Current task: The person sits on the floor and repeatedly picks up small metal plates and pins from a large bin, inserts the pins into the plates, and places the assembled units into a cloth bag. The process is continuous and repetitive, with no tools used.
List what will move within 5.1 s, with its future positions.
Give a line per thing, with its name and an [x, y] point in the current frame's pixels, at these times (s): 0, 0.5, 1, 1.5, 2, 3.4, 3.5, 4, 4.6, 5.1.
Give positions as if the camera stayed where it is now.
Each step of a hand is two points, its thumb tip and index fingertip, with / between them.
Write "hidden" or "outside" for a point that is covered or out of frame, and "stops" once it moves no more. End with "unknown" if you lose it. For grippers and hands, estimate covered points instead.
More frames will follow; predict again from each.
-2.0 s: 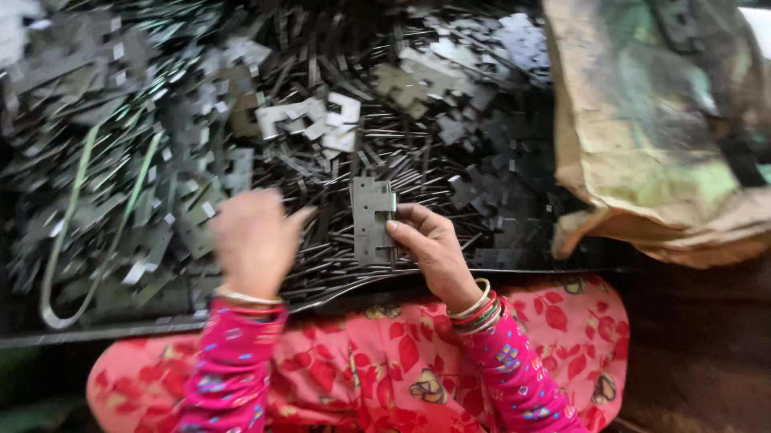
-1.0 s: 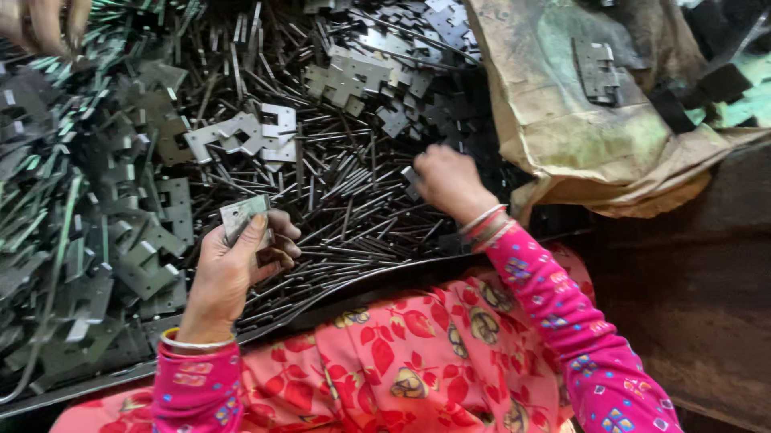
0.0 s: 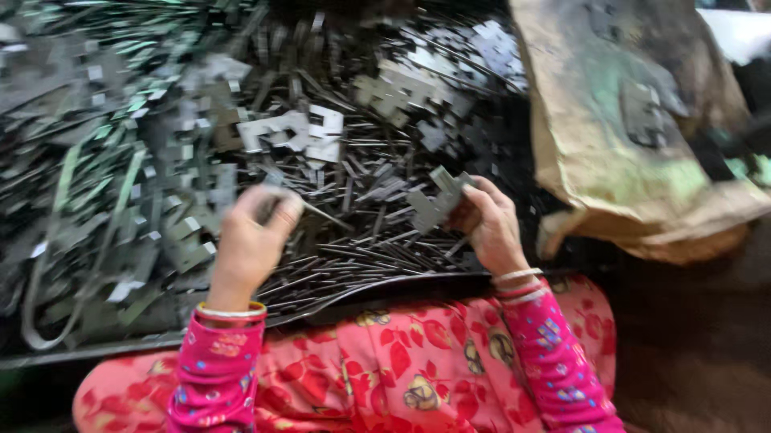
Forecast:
notched steel hinge plate: [272, 204] [225, 211] [268, 174] [255, 184] [242, 193] [294, 216] [283, 213] [328, 224] [354, 221] [615, 92]
dull toothed hinge plate: [438, 200] [276, 150] outside hidden hidden hidden hidden hidden hidden hidden
toothed steel hinge plate: hidden hidden hidden hidden hidden [307, 226] [288, 207] [328, 224] [354, 221] [615, 92]
steel hinge pin: [318, 213] hidden hidden hidden hidden [302, 198] [308, 198] [340, 201] [366, 199] hidden
left hand: [291, 203]/[289, 206] [213, 185]/[232, 186] [269, 181]/[274, 168] [280, 183]/[288, 175] [257, 178]/[261, 179] [285, 188]/[308, 184] [254, 186]/[295, 185] [268, 191]/[255, 191] [183, 216]/[178, 216] [143, 163]/[186, 158]
right hand: [469, 189]/[456, 183] [284, 122]/[277, 111] outside outside [207, 140]/[195, 124] [319, 220]/[311, 203] [301, 241]/[291, 220] [338, 230]/[332, 217] [371, 224]/[367, 208] [634, 81]/[647, 74]

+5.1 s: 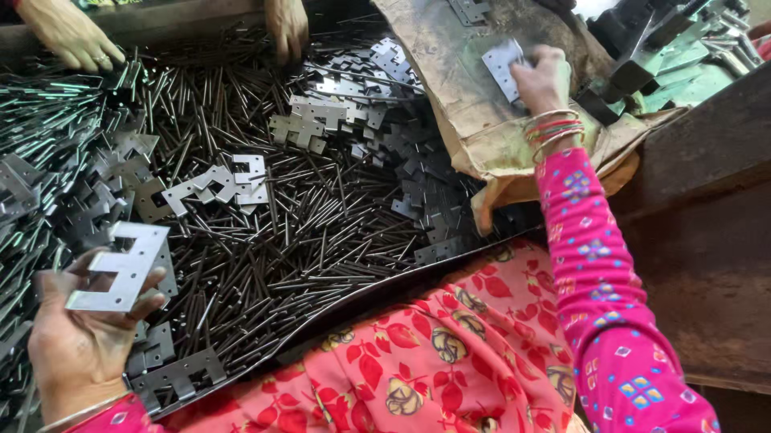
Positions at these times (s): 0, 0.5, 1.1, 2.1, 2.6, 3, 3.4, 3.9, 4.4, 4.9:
notched steel hinge plate: [118, 267] [248, 273] [241, 286] [209, 286] [245, 289] [276, 281] [285, 277] [306, 259] [502, 76] [497, 79]
toothed steel hinge plate: hidden hidden [346, 228] [361, 238] [250, 287] [276, 281] [285, 277] [306, 259] [502, 76] [497, 79]
steel hinge pin: hidden hidden hidden [222, 281] [253, 272] [280, 264] [285, 257] [312, 236] hidden hidden
notched steel hinge plate: hidden hidden hidden hidden hidden hidden hidden hidden [141, 286] [62, 323]
left hand: [61, 268]/[111, 249] [241, 288]/[248, 275] [243, 305]/[229, 298] [204, 264]/[223, 251] [205, 260]/[248, 248] [227, 257]/[230, 277] [177, 294]/[156, 291] [166, 314]/[130, 314] [83, 312]/[88, 290] [59, 339]/[64, 287]
right hand: [516, 57]/[525, 47] [383, 192]/[391, 177] [344, 255]/[335, 239] [366, 238]/[361, 220] [254, 291]/[253, 270] [289, 290]/[282, 277] [298, 286]/[294, 274] [321, 262]/[318, 247] [513, 70]/[533, 60] [409, 232]/[416, 215]

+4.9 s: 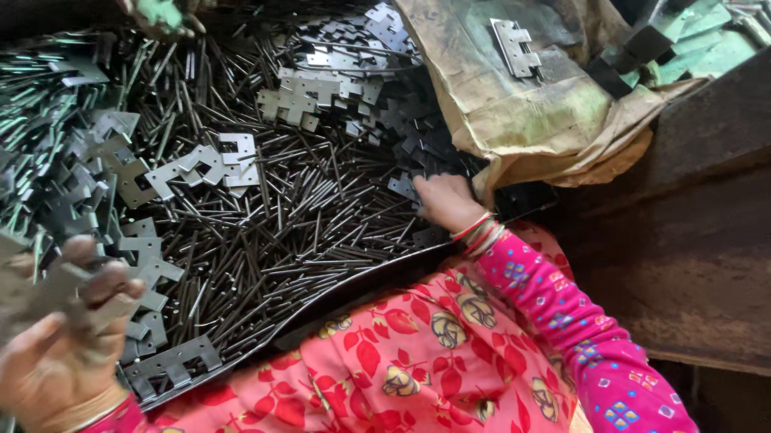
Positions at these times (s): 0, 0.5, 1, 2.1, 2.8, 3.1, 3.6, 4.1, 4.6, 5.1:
notched steel hinge plate: [58, 295] [276, 259] [254, 261] [243, 267] [256, 257] [287, 245] [562, 18] [551, 28] stops
toothed steel hinge plate: hidden hidden [383, 190] [250, 262] [256, 257] [287, 245] [562, 18] [551, 28] stops
notched steel hinge plate: hidden hidden hidden hidden hidden hidden [89, 256] [203, 227] [288, 262] [256, 256]
left hand: [55, 310]/[59, 258] [265, 273]/[257, 266] [256, 278]/[246, 270] [197, 238]/[249, 225] [219, 238]/[234, 248] [175, 283]/[136, 283] [81, 249]/[91, 249] [217, 234]/[238, 241] [275, 276]/[272, 268] [264, 270]/[249, 262]
right hand: [416, 209]/[424, 192] [425, 214]/[437, 186] [388, 199]/[389, 171] [222, 233]/[235, 212] [286, 262]/[278, 250] [309, 246]/[302, 231] [567, 22]/[575, 12] [454, 122]/[464, 117] [402, 192]/[404, 174] [372, 188]/[372, 174]

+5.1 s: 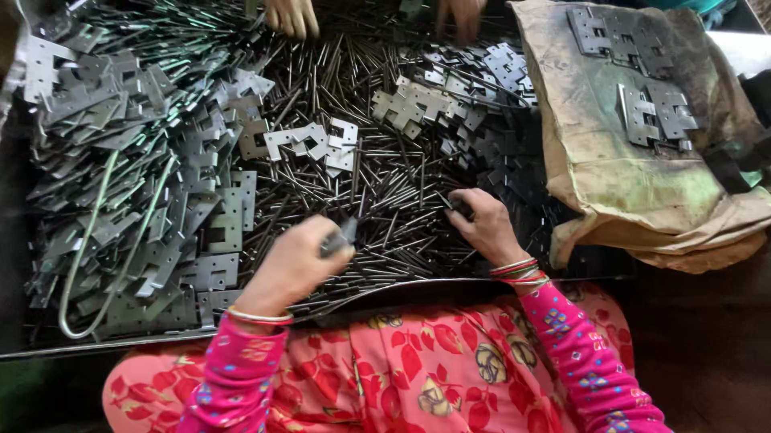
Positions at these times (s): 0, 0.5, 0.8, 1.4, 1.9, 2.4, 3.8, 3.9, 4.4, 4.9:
notched steel hinge plate: [339, 237] [308, 228] [337, 241] [370, 233] [377, 232] [634, 98] hidden hidden hidden hidden
toothed steel hinge plate: [459, 207] [413, 211] [340, 240] [370, 233] [377, 232] [634, 98] hidden hidden hidden hidden
steel hinge pin: hidden [324, 226] [344, 224] [383, 219] [391, 221] hidden hidden hidden hidden hidden
notched steel hinge plate: hidden hidden hidden hidden hidden [241, 218] [328, 228] [331, 226] [306, 222] [348, 242]
toothed steel hinge plate: hidden hidden hidden hidden hidden hidden [412, 234] [409, 232] [410, 243] [350, 240]
steel hinge pin: hidden hidden hidden hidden hidden hidden hidden hidden [305, 212] [346, 213]
left hand: [342, 251]/[330, 240] [309, 203]/[330, 204] [311, 202]/[347, 204] [291, 217]/[256, 215] [268, 229]/[233, 213] [262, 229]/[222, 219] [330, 245]/[316, 239] [325, 241]/[316, 237] [313, 201]/[333, 195] [319, 202]/[358, 207]
right hand: [454, 209]/[457, 196] [424, 191]/[426, 184] [335, 210]/[346, 193] [375, 244]/[369, 235] [387, 243]/[387, 232] [630, 113]/[636, 107] [422, 244]/[432, 222] [418, 240]/[429, 224] [415, 242]/[429, 230] [367, 237]/[372, 228]

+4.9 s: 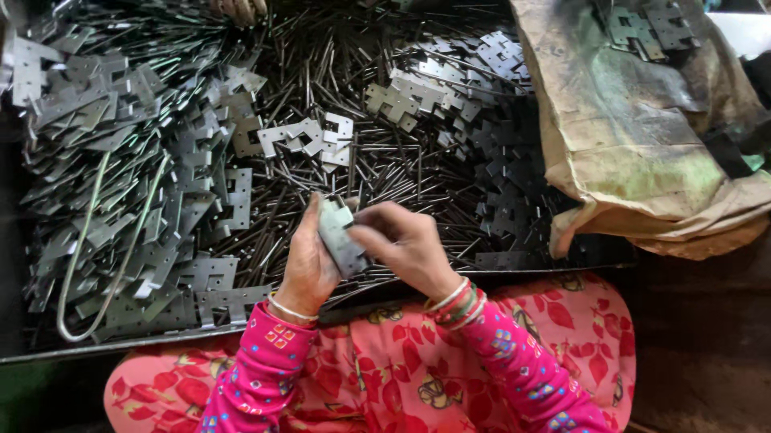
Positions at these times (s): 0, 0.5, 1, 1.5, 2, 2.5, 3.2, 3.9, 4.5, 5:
notched steel hinge plate: [341, 238] [365, 227] [386, 213] [623, 94] [618, 87] hidden hidden hidden hidden hidden
toothed steel hinge plate: [343, 236] [365, 227] [386, 213] [623, 94] [618, 87] hidden hidden hidden hidden hidden
steel hinge pin: [338, 208] [377, 209] [400, 197] hidden hidden hidden hidden hidden hidden hidden
notched steel hinge plate: [237, 198] [237, 198] [218, 184] [192, 166] [226, 202] [377, 244] [262, 203] [348, 229] [374, 217] [605, 98]
toothed steel hinge plate: hidden hidden hidden hidden hidden hidden [440, 203] [351, 231] [374, 217] [605, 98]
steel hinge pin: hidden hidden hidden hidden hidden hidden [276, 198] [339, 200] [389, 202] hidden
left hand: [311, 198]/[351, 203] [318, 195]/[313, 194] [252, 202]/[235, 195] [186, 169]/[203, 156] [201, 174]/[226, 180] [375, 255]/[365, 240] [277, 176]/[289, 175] [334, 198]/[362, 198] [255, 280]/[247, 270] [213, 213]/[216, 210]
right hand: [359, 232]/[365, 223] [377, 235]/[370, 231] [399, 222]/[398, 215] [640, 83]/[656, 83] [481, 201]/[495, 196] [505, 204]/[519, 194] [449, 210]/[446, 200] [360, 247]/[363, 218] [389, 226]/[385, 220] [599, 125]/[611, 121]

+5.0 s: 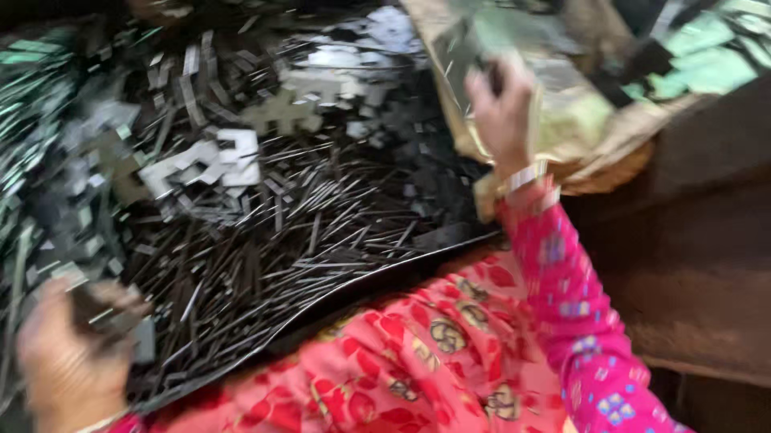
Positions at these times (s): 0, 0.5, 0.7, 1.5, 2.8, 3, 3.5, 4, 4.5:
notched steel hinge plate: [470, 54] [515, 34] [515, 34] hidden hidden hidden hidden hidden hidden
toothed steel hinge plate: [470, 54] [515, 34] [515, 34] hidden hidden hidden hidden hidden hidden
notched steel hinge plate: [99, 307] [146, 275] [86, 303] [267, 279] [199, 285] [204, 284] [208, 287] [233, 308] [228, 286]
toothed steel hinge plate: hidden hidden hidden hidden [401, 164] [407, 159] [314, 202] [227, 290] [228, 286]
left hand: [87, 297]/[92, 292] [144, 275]/[151, 266] [84, 303]/[88, 293] [253, 290]/[247, 295] [208, 268]/[220, 249] [212, 268]/[226, 251] [212, 271]/[225, 246] [180, 269]/[251, 258] [196, 265]/[241, 250]
right hand: [473, 82]/[483, 75] [453, 120]/[454, 111] [410, 191]/[423, 177] [403, 180]/[417, 161] [406, 189]/[413, 170] [409, 185]/[417, 170] [351, 196]/[345, 186] [233, 264]/[199, 247] [243, 296]/[237, 274]

